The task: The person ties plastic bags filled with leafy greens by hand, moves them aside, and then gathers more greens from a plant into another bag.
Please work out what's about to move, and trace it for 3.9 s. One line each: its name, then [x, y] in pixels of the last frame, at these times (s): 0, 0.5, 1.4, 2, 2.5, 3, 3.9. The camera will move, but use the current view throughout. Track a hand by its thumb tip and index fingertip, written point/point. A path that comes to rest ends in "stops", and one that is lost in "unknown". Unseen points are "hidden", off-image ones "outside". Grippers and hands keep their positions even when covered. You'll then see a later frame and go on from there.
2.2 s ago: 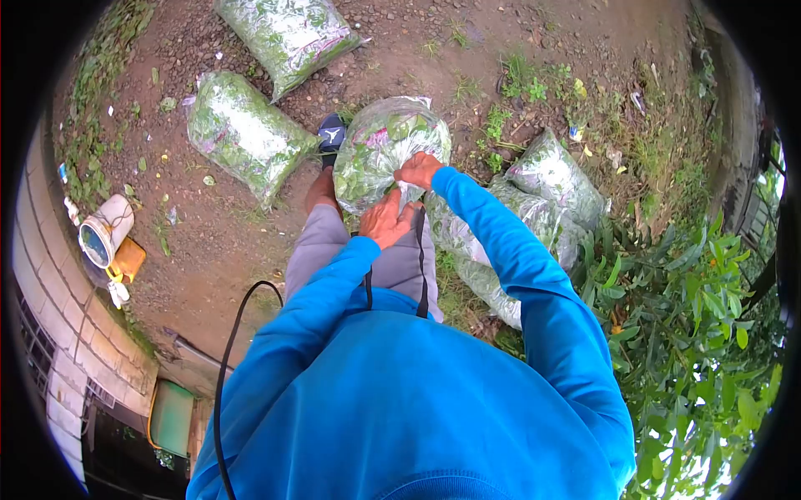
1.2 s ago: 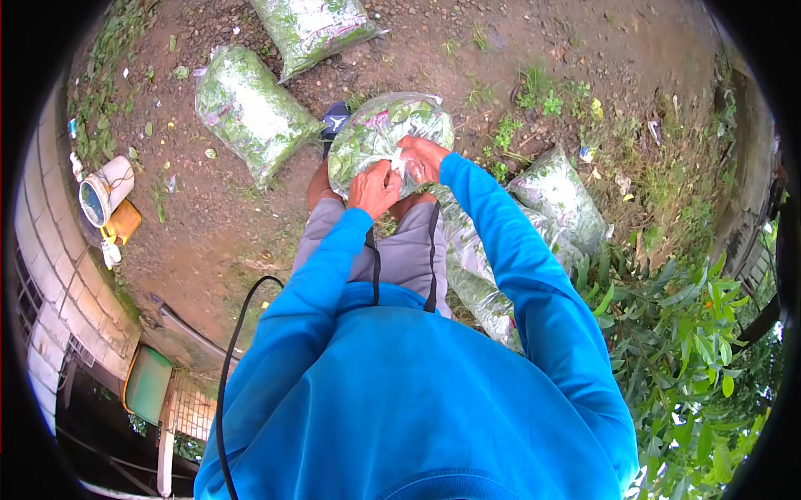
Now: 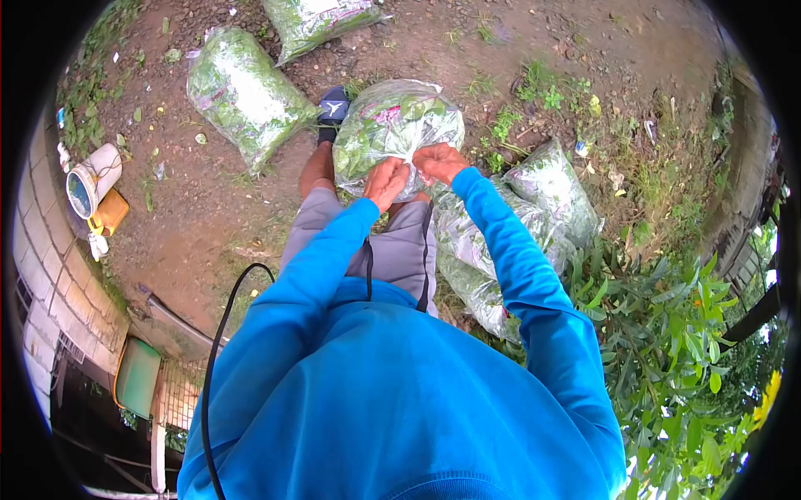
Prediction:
clear plastic bag of leafy greens: [398, 132] [401, 125] [428, 136] [424, 132] [414, 123] [406, 116] [393, 107]
left hand: [407, 165]/[406, 164] [389, 149]/[409, 158] [421, 168]/[416, 160] [408, 148]/[401, 152] [396, 154]/[393, 159] [386, 166]/[382, 173] [385, 172]/[384, 166]
right hand: [412, 160]/[411, 165] [393, 189]/[407, 159] [393, 201]/[407, 176] [391, 199]/[406, 167] [393, 170]/[395, 172] [384, 163]/[396, 147] [381, 129]/[369, 142]

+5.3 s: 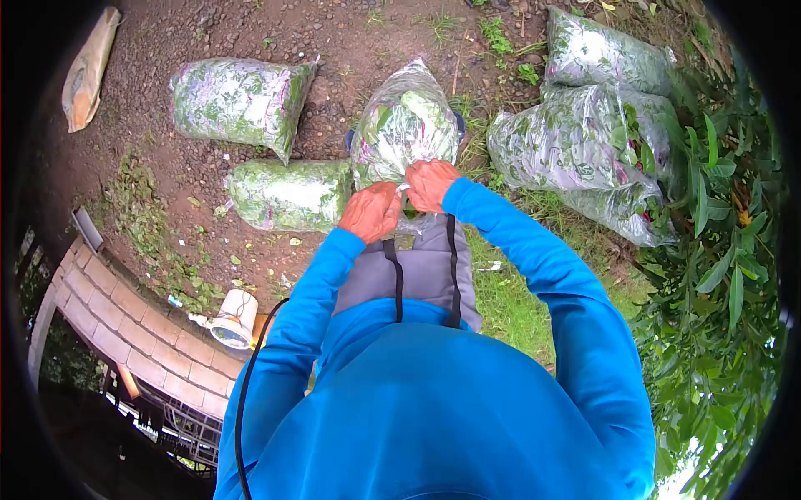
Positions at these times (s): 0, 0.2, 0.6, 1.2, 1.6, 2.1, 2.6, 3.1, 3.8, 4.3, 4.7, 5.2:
clear plastic bag of leafy greens: [405, 132] [404, 132] [405, 124] [397, 120] [385, 121] [380, 122] [368, 146] [369, 142] [370, 138] [372, 139] [366, 139] [368, 132]
left hand: [399, 194]/[392, 189] [397, 186]/[392, 186] [404, 182]/[409, 174] [396, 153]/[399, 148] [405, 149]/[397, 154] [396, 154]/[395, 156] [388, 188]/[400, 184] [367, 178]/[378, 172] [384, 165]/[395, 177] [378, 166]/[391, 167] [370, 162]/[386, 158] [367, 161]/[381, 158]
right hand: [413, 187]/[418, 176] [416, 191]/[416, 176] [416, 193]/[407, 174] [407, 178]/[409, 165] [400, 170]/[403, 156] [401, 175]/[403, 162] [400, 180]/[401, 171] [402, 204]/[392, 175] [397, 197]/[390, 164] [396, 162]/[398, 152] [396, 174]/[399, 171] [393, 152]/[398, 151]

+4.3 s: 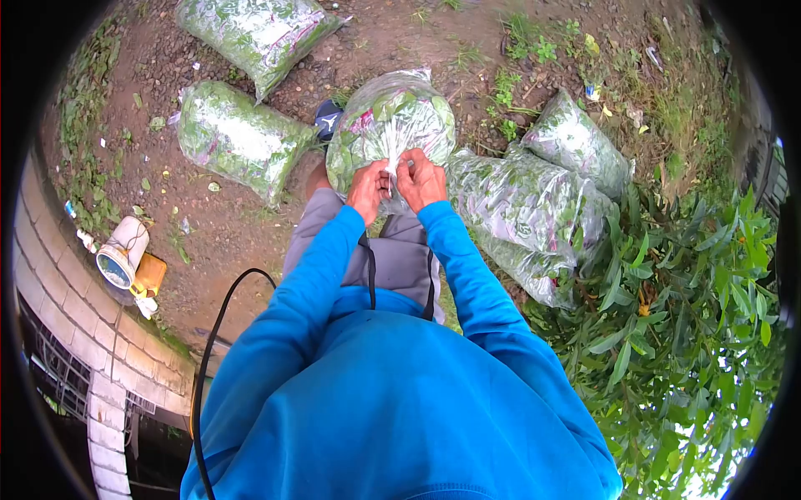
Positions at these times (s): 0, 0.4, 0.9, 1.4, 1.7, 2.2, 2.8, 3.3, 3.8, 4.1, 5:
left hand: [383, 157]/[390, 163] [379, 151]/[391, 153] [376, 148]/[390, 151] [374, 157]/[385, 156] [366, 161]/[381, 159] [376, 182]/[384, 178] [384, 173]/[384, 173] [369, 167]/[375, 175] [369, 171]/[378, 175] [371, 170]/[379, 175] [386, 181]/[384, 192]
right hand: [404, 162]/[408, 155] [403, 175]/[407, 174] [406, 152]/[410, 154] [402, 147]/[408, 150] [397, 152]/[402, 149] [394, 165]/[394, 171] [393, 167]/[395, 166] [389, 163]/[393, 163] [392, 167]/[394, 168] [394, 171]/[395, 169] [397, 153]/[398, 160]

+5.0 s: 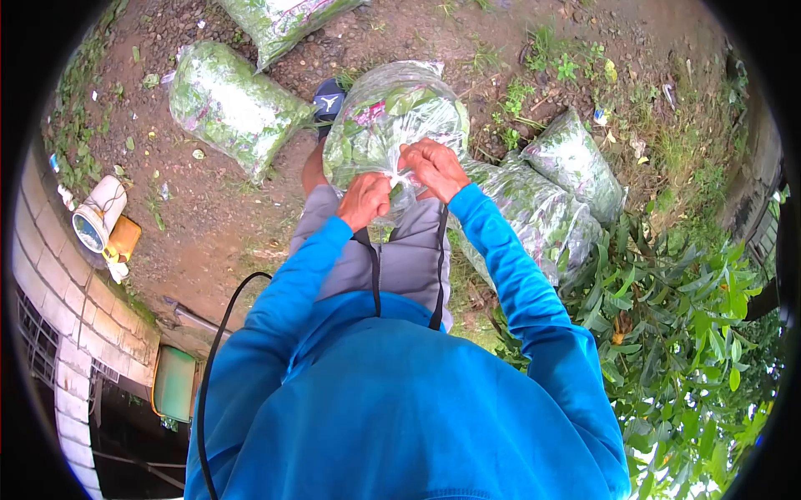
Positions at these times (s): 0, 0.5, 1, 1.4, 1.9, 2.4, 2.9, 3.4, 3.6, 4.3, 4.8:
clear plastic bag of leafy greens: [397, 127] [395, 130] [408, 124] [408, 124] [413, 120] [413, 120] [420, 119] [430, 118] [425, 121] [437, 129] [435, 133]
left hand: [388, 181]/[383, 193] [380, 174]/[376, 179] [390, 157]/[390, 164] [365, 173]/[367, 158] [396, 169]/[397, 155] [395, 164]/[397, 162] [395, 164]/[389, 167] [386, 166]/[376, 172] [378, 173]/[373, 174] [400, 169]/[385, 173] [388, 151]/[370, 155]
right hand: [406, 154]/[405, 161] [409, 150]/[415, 148] [400, 170]/[404, 161] [396, 162]/[399, 160] [400, 162]/[400, 159] [405, 157]/[407, 163] [408, 162]/[415, 165] [426, 165]/[435, 172] [438, 162]/[444, 169] [433, 179]/[437, 171] [453, 167]/[459, 162]

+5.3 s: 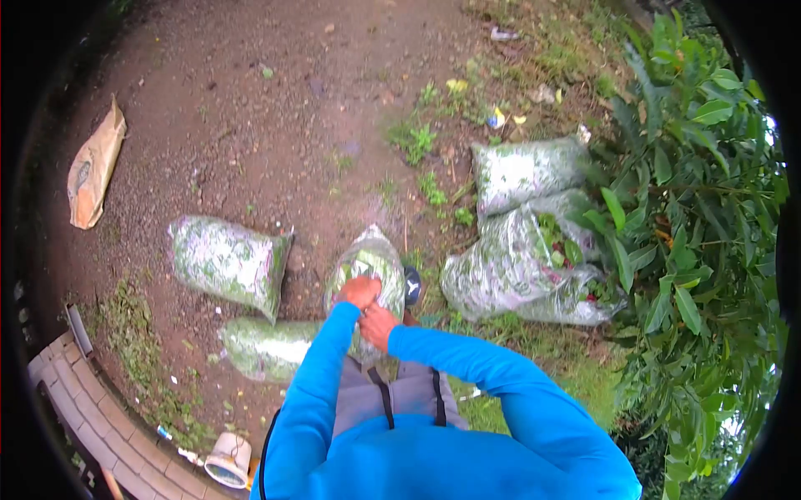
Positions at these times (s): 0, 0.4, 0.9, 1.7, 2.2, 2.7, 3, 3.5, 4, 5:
left hand: [375, 283]/[367, 289] [355, 303]/[350, 300] [357, 318]/[353, 313] [354, 332]/[357, 327] [345, 304]/[348, 311] [348, 302]/[347, 312] [348, 307]/[350, 315] [364, 320]/[360, 320] [368, 320]/[361, 324] [351, 325]/[346, 327]
right hand: [367, 328]/[365, 320] [358, 322]/[364, 313] [362, 306]/[365, 309] [361, 316]/[363, 320] [357, 306]/[353, 293] [358, 310]/[355, 302] [364, 318]/[363, 310] [365, 308]/[368, 314] [359, 308]/[368, 314] [335, 291]/[337, 291]

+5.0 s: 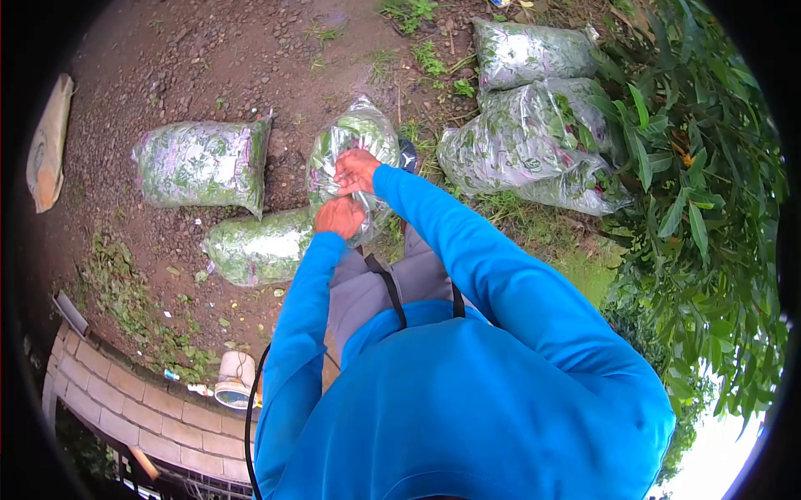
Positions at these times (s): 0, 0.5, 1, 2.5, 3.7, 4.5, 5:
clear plastic bag of leafy greens: [353, 162] [330, 171] [295, 167] stops
clear plastic bag of leafy greens: [516, 140] [516, 140] [516, 140] [525, 166] [480, 240] [412, 285] [421, 283]
left hand: [356, 202]/[348, 205] [301, 232]/[297, 246] [452, 176]/[439, 180] [526, 210]/[519, 210] [438, 266]/[437, 269] [378, 316]/[382, 319] [397, 329]/[402, 334]
right hand: [336, 163]/[337, 164] [462, 206]/[456, 204] [598, 177]/[584, 177] [584, 149]/[575, 142] [552, 266]/[550, 272] [471, 304]/[475, 311] [468, 306]/[475, 313]

